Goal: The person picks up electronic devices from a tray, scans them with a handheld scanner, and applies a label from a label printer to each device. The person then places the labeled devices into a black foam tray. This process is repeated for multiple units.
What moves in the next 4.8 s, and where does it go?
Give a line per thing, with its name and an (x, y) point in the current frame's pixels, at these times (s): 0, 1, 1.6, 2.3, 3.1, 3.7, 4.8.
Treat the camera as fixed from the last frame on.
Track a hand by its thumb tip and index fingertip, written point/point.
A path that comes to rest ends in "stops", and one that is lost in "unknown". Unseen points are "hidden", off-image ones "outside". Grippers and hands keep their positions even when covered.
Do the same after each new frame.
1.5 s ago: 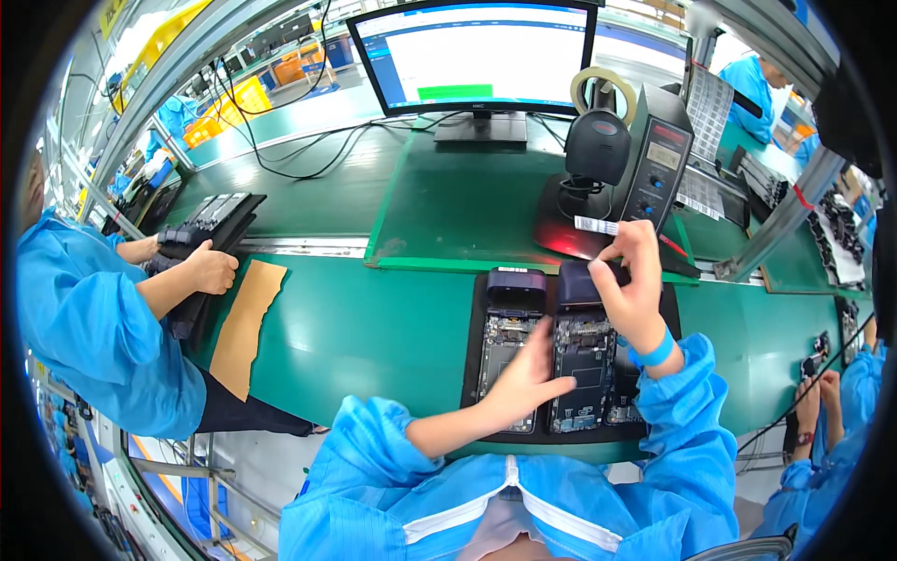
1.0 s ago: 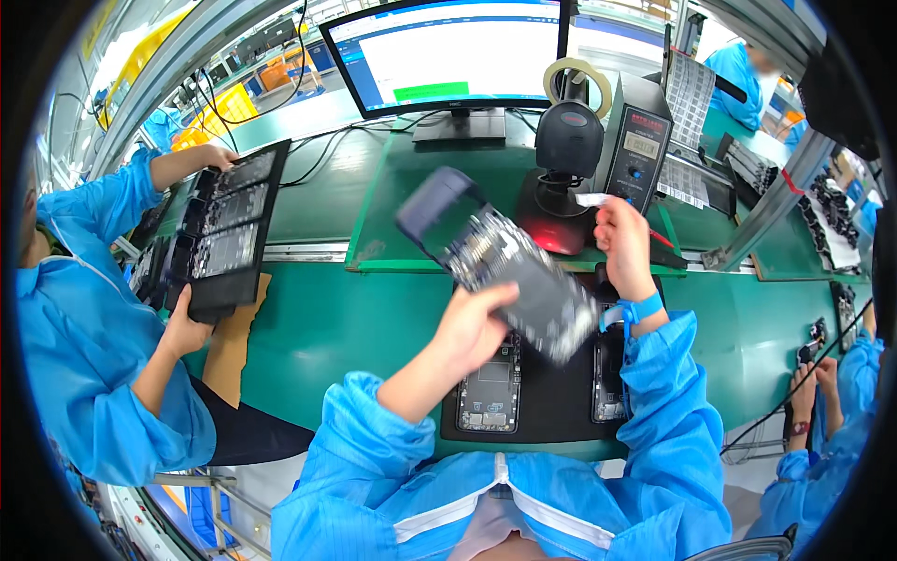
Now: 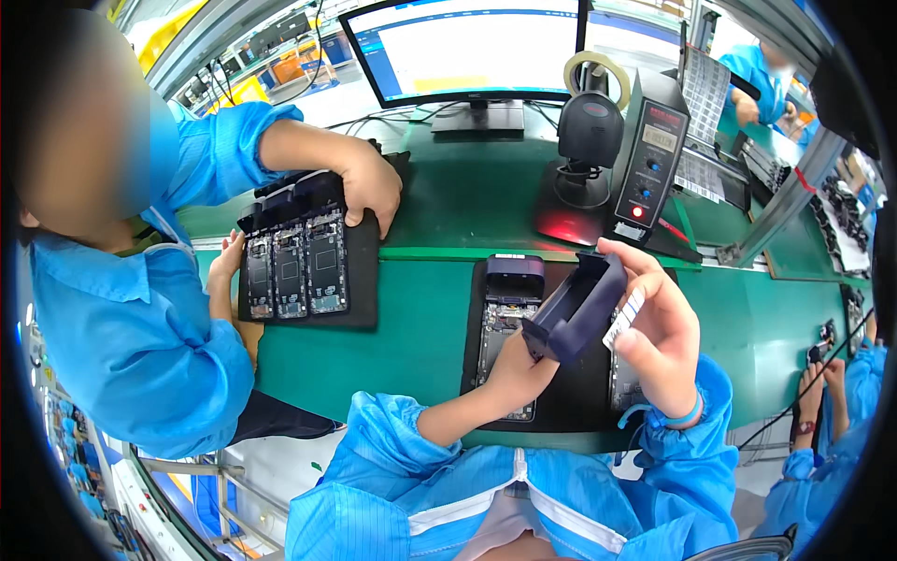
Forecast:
dark purple electronic device with exposed board: (568, 314) (580, 329) (574, 337) stops
dark purple electronic device with exposed board: (624, 376) (624, 376) (630, 331) (558, 311) (519, 309) (501, 314) (505, 316)
white barcode label: (624, 318) (600, 342) (583, 256) (574, 257) stops
red pen: (674, 231) (674, 231) (674, 231) (674, 231) (682, 226) (767, 218) (703, 255)
left hand: (566, 342)/(568, 309) (569, 355)/(569, 315) (564, 352)/(553, 288) (584, 357)/(592, 330) (526, 337)/(541, 317) (505, 340)/(522, 314) (512, 344)/(526, 322)
right hand: (611, 342)/(627, 302) (625, 320)/(638, 268) (607, 389)/(635, 345) (607, 389)/(620, 342) (697, 241)/(704, 236) (729, 186)/(737, 200) (686, 244)/(698, 245)

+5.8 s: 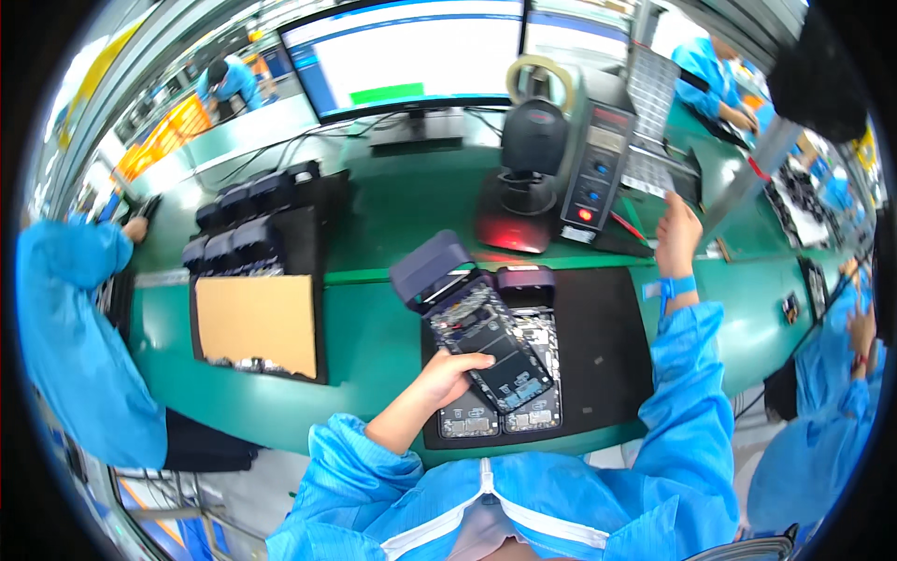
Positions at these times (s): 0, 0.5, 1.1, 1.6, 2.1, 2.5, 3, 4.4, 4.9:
dark purple electronic device with exposed board: (474, 325) (437, 231) (420, 262) (493, 363) (504, 378) (458, 328) (598, 350) (588, 342) (588, 342)
white barcode label: (662, 192) (573, 205) (585, 266) (549, 377) (533, 395) (395, 302) (594, 273) (588, 279) (588, 279)
left hand: (488, 363)/(496, 336) (461, 234)/(470, 225) (477, 295)/(460, 263) (508, 358)/(498, 307) (518, 366)/(504, 320) (508, 376)/(501, 334) (457, 421)/(436, 375) (451, 413)/(436, 381) (452, 411)/(440, 383)
right hand: (672, 192)/(665, 198) (587, 184)/(582, 205) (573, 302)/(589, 253) (522, 416)/(546, 363) (527, 418)/(520, 291) (526, 358)/(516, 303) (614, 362)/(624, 333) (614, 345)/(620, 322) unknown

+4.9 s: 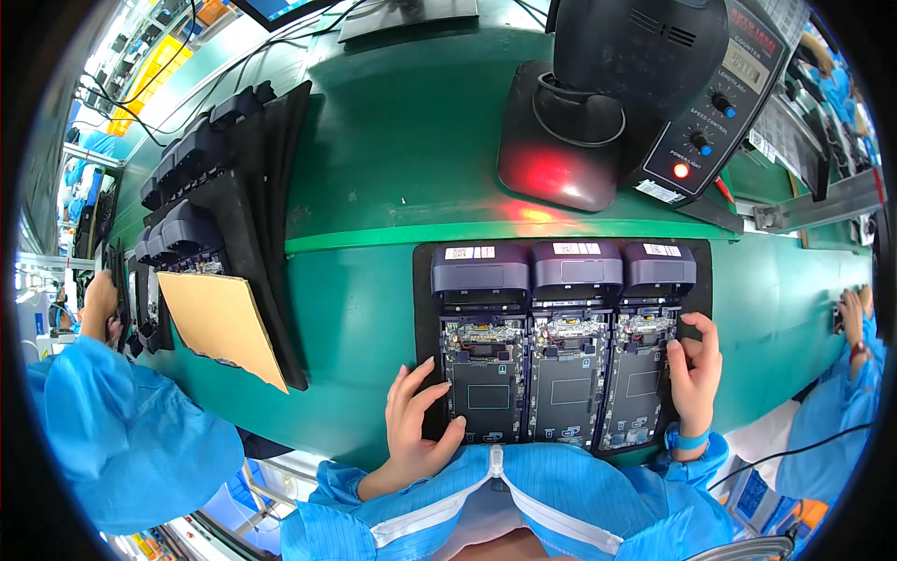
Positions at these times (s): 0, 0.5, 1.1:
left hand: (460, 419)/(446, 388) (454, 428)/(470, 416) (446, 432)/(468, 421)

